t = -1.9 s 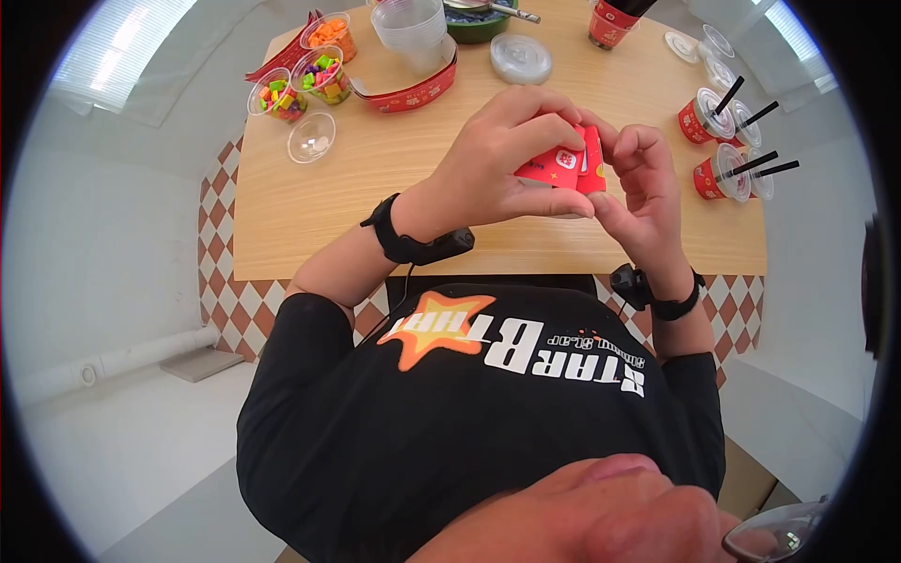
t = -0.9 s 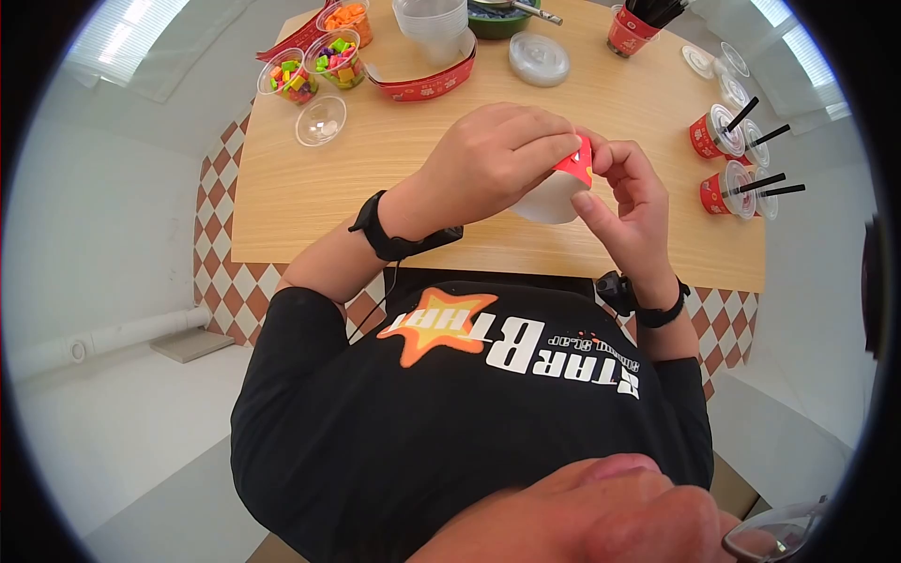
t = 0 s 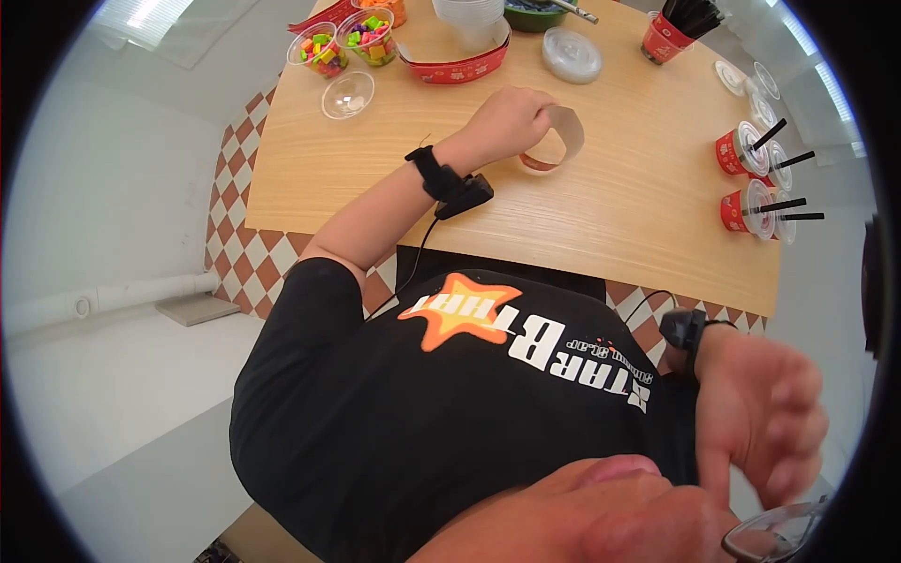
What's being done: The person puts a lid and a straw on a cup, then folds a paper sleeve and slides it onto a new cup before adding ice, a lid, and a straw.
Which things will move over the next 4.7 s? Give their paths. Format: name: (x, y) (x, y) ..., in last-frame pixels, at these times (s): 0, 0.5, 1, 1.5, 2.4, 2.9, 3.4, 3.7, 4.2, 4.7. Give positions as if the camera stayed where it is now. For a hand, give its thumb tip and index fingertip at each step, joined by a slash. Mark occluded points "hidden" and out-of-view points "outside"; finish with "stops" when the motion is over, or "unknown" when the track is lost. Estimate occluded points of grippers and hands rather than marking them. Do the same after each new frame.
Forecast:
red paper cup sleeve: (552, 141) (550, 132) (553, 137) (550, 133) (530, 122) (524, 130) stops
clear plastic cup: hidden hidden outside outside (535, 68) (538, 109) stops
metal ice scoop: (552, 4) (552, 4) (552, 4) (552, 4) (552, 4) (552, 4) outside outside outside outside
left hand: (550, 112)/(555, 110) (540, 110)/(547, 95) (550, 108)/(564, 100) (541, 106)/(562, 101) (494, 63)/(552, 90) (516, 78)/(552, 85) stops
right hand: (706, 519)/(766, 492) (705, 550)/(737, 525) (475, 6)/outside (483, 9)/(482, 3) (573, 98)/(573, 88) (565, 81)/(568, 52) (564, 2)/(569, 0) outside outside outside

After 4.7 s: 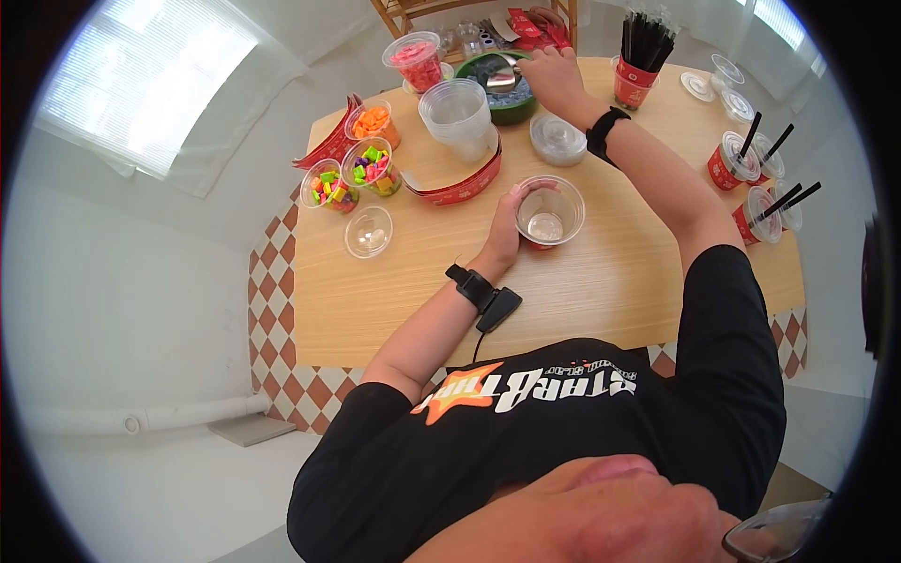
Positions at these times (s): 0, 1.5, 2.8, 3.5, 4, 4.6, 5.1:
metal ice scoop: (504, 77) (501, 72) (539, 77) (510, 80) stops
clear plastic lid: hidden hidden hidden (539, 143) (543, 143) (532, 172) (501, 222)
left hand: (517, 186)/(552, 185) (515, 182)/(552, 182) (516, 186)/(551, 189) (503, 177)/(552, 185) (507, 178)/(552, 186) (506, 177)/(543, 175) (498, 176)/(539, 172)
right hand: (536, 74)/(526, 72) (529, 75)/(531, 74) (590, 85)/(585, 80) (578, 99)/(586, 102) (581, 117)/(590, 118) (593, 159)/(590, 149) (547, 249)/(536, 225)

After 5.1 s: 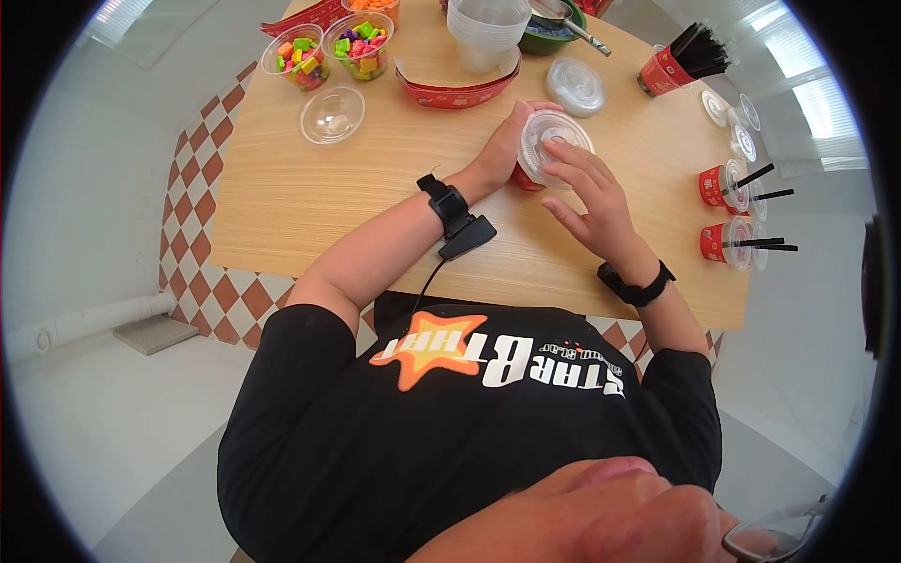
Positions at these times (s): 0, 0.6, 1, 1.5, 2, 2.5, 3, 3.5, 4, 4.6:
red paper cup sleeve: (525, 176) (530, 175) (530, 177) (530, 177) (527, 177) (535, 181) (537, 205) (549, 200) (678, 188) (690, 167)
clear plastic cup: (546, 156) (550, 157) (551, 158) (551, 159) (550, 158) (551, 160) (559, 186) (562, 189) (689, 179) (705, 162)
clear plastic lid: (556, 146) (570, 150) (563, 153) (559, 154) (557, 153) (560, 154) (569, 181) (572, 183) (701, 174) (717, 160)
black straw: hidden hidden hidden (663, 116) (588, 145) (589, 152) (598, 174) (597, 167) (718, 166) (734, 154)
left hand: (520, 97)/(559, 111) (534, 115)/(567, 113) (535, 116)/(567, 117) (536, 115)/(568, 122) (535, 115)/(569, 120) (536, 116)/(569, 119) (539, 122)/(568, 128) (556, 136)/(579, 138) (566, 146)/(580, 141) (567, 150)/(580, 151)
right hand: (551, 192)/(553, 163) (588, 164)/(602, 121) (701, 62)/(716, 55) (722, 97)/(724, 72) (604, 144)/(612, 127) (600, 149)/(621, 140) (597, 161)/(625, 154) (546, 229)/(606, 142) (681, 184)/(709, 176) (702, 166)/(730, 158)

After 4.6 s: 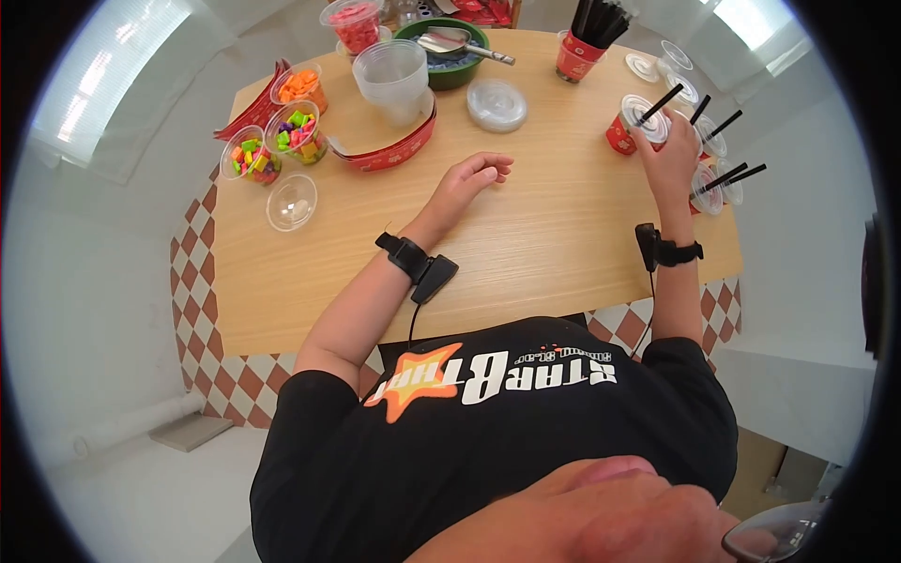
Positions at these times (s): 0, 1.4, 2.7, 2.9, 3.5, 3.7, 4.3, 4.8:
red paper cup sleeve: hidden (488, 125) (484, 166) (485, 168) (482, 173) (483, 177) (479, 180) (481, 172)
left hand: (493, 170)/(510, 165) (450, 142)/(452, 123) (468, 170)/(483, 154) (467, 174)/(482, 158) (463, 178)/(480, 168) stops
right hand: (634, 131)/(657, 111) (535, 133)/(537, 123) (501, 181)/(508, 161) (502, 183)/(507, 158) (496, 193)/(503, 168) (497, 198)/(501, 172) (490, 202)/(495, 173) (497, 192)/(502, 162)

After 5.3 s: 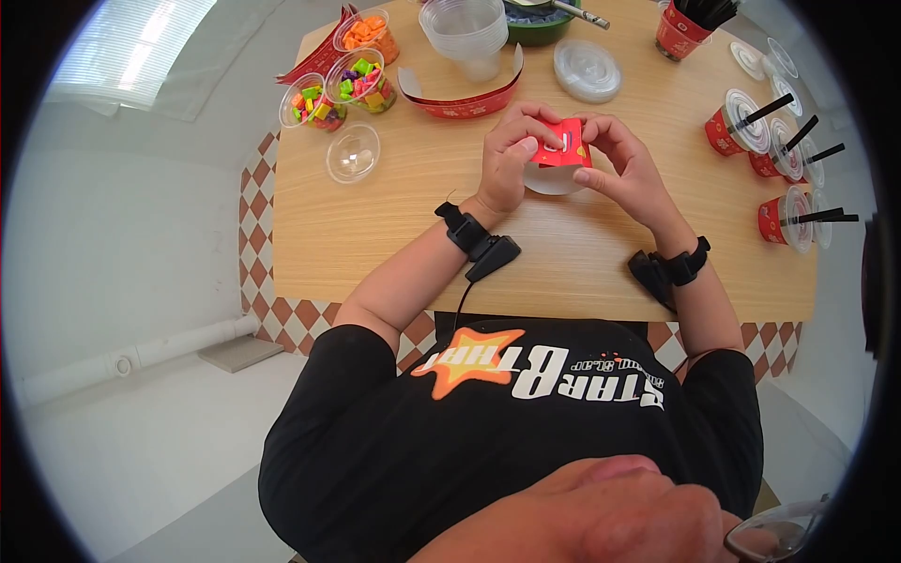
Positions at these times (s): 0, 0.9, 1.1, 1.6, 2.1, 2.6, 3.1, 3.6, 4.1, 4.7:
left hand: (534, 145)/(557, 147) (568, 163)/(564, 136) (570, 165)/(567, 139) (575, 166)/(569, 141) (582, 174)/(571, 138) (587, 176)/(576, 145) (585, 175)/(575, 147) (585, 176)/(574, 148) (586, 172)/(568, 144) (577, 165)/(561, 138)
right hand: (574, 177)/(586, 142) (583, 167)/(592, 139) (583, 169)/(593, 140) (584, 171)/(592, 141) (588, 168)/(593, 139) (592, 169)/(598, 139) (584, 173)/(597, 148) (583, 168)/(598, 144) (582, 170)/(586, 142) (573, 172)/(580, 140)

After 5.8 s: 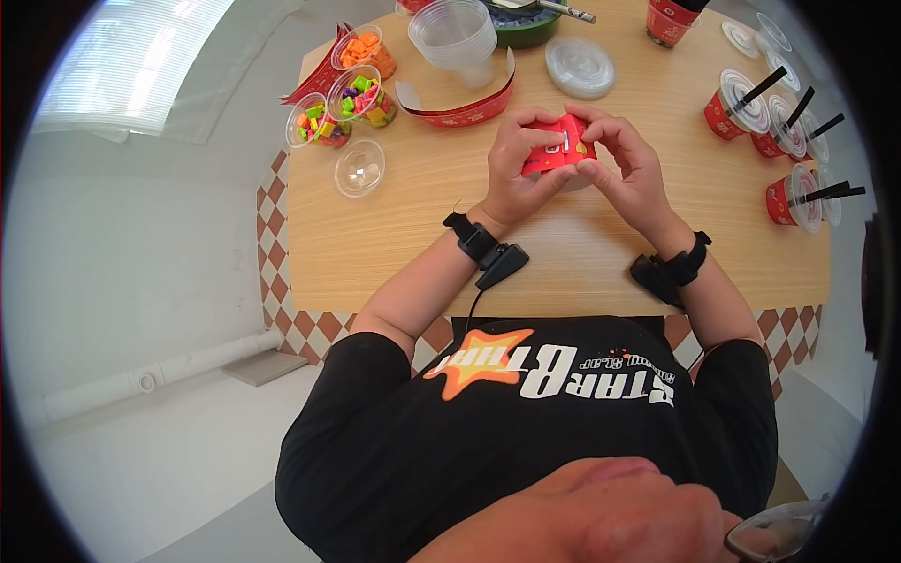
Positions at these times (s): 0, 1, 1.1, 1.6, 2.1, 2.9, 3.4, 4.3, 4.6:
red paper cup sleeve: (560, 149) (561, 148) (561, 149) (561, 149) (564, 148) (580, 149) (569, 143) (562, 165) (563, 160)
left hand: (581, 174)/(560, 137) (576, 174)/(561, 146) (577, 174)/(561, 146) (573, 174)/(564, 147) (570, 164)/(566, 147) (562, 152)/(571, 138) (562, 157)/(569, 127) (559, 135)/(562, 133) (550, 127)/(561, 132)
right hand: (580, 165)/(584, 138) (577, 169)/(584, 141) (577, 169)/(584, 141) (576, 172)/(584, 142) (580, 165)/(592, 145) (581, 162)/(602, 142) (578, 170)/(603, 143) (580, 150)/(578, 121) (580, 149)/(572, 135)

